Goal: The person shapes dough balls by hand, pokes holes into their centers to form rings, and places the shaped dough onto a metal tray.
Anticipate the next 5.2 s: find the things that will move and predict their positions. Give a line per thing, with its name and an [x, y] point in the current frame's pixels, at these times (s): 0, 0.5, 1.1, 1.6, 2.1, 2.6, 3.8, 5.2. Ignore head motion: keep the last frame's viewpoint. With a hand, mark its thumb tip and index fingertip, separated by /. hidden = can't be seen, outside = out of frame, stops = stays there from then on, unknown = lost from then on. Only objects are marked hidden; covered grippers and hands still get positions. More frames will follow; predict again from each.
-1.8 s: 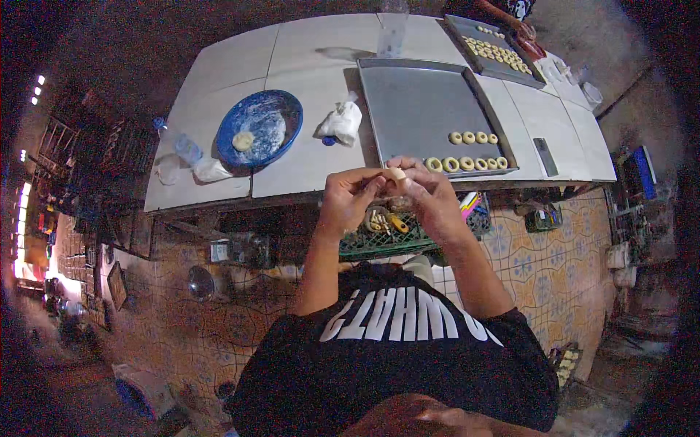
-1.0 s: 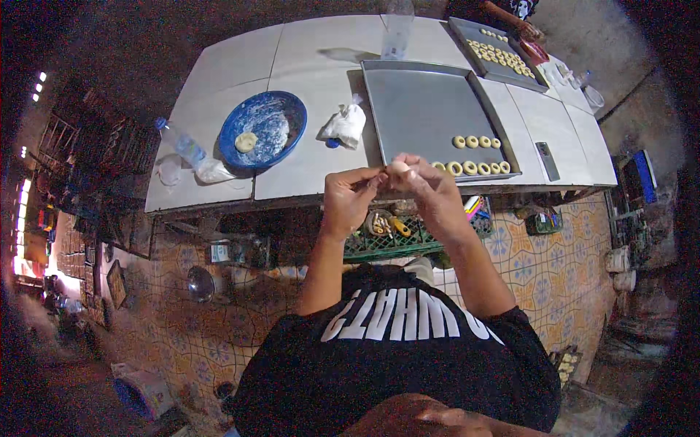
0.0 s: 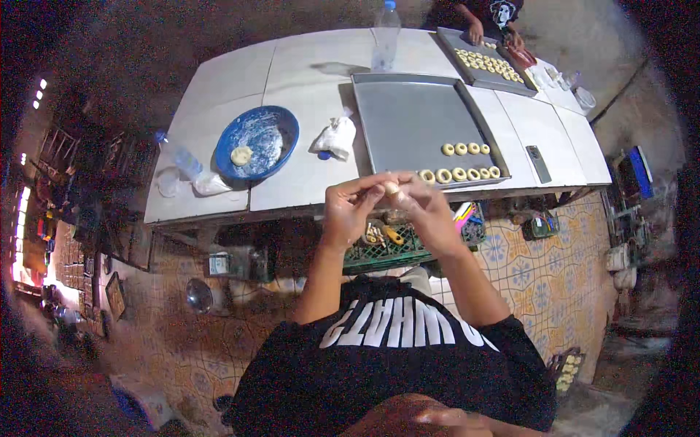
small pale dough piece: [390, 189] [398, 181] [409, 175] [401, 181] [404, 172] [415, 182] [423, 186] [412, 179]
left hand: [381, 191]/[385, 182] [402, 195]/[397, 167] [405, 184]/[401, 174] [396, 185]/[394, 178] [398, 185]/[395, 177] [414, 191]/[409, 178] [409, 187]/[417, 175] [410, 198]/[411, 184]
right hand: [393, 199]/[382, 195] [401, 210]/[398, 184] [400, 217]/[411, 178] [394, 202]/[401, 183] [401, 203]/[402, 180] [421, 197]/[412, 187] [438, 205]/[421, 189] [418, 193]/[415, 187]

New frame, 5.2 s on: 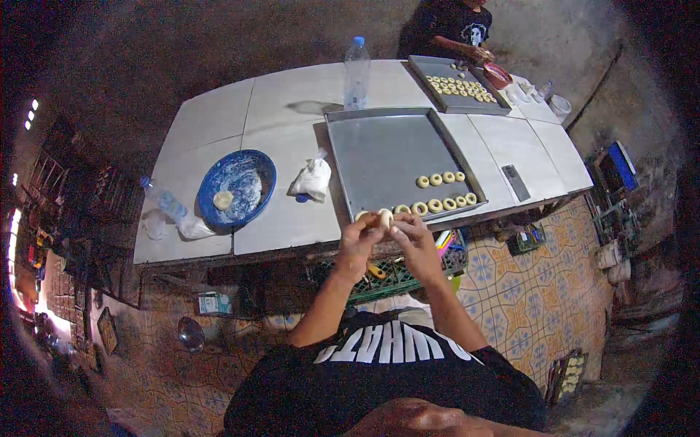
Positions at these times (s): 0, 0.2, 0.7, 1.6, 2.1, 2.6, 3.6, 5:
small pale dough piece: [385, 219] [385, 219] [386, 220] [388, 218] [390, 228] [400, 229] [393, 232] [374, 235]
left hand: [385, 236]/[385, 222] [382, 232]/[382, 219] [374, 224]/[383, 225] [383, 231]/[383, 226] [380, 228]/[390, 228] [387, 232]/[394, 233] [383, 228]/[385, 216] [364, 234]/[362, 224]
right hand: [392, 232]/[388, 226] [394, 227]/[388, 223] [399, 223]/[388, 226] [403, 220]/[387, 222] [397, 236]/[392, 233] [409, 234]/[399, 233] [403, 234]/[392, 229] [378, 238]/[374, 228]

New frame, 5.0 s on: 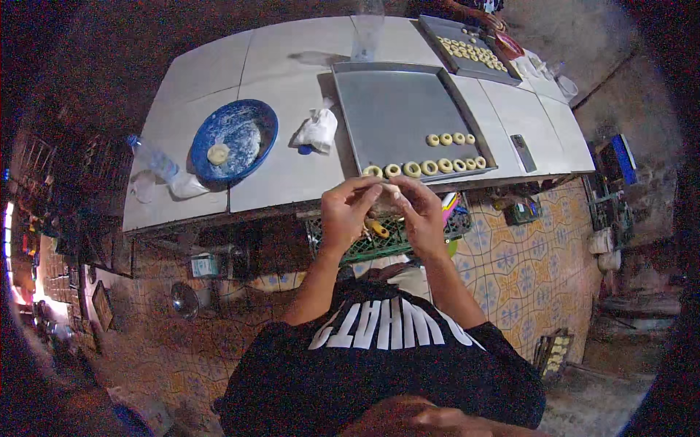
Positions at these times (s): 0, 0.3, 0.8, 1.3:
left hand: [379, 189]/[376, 179] [378, 189]/[378, 181] [376, 189]/[376, 175] [388, 209]/[387, 176]
right hand: [395, 195]/[389, 183] [391, 191]/[386, 179] [390, 189]/[385, 176] [400, 192]/[399, 171]

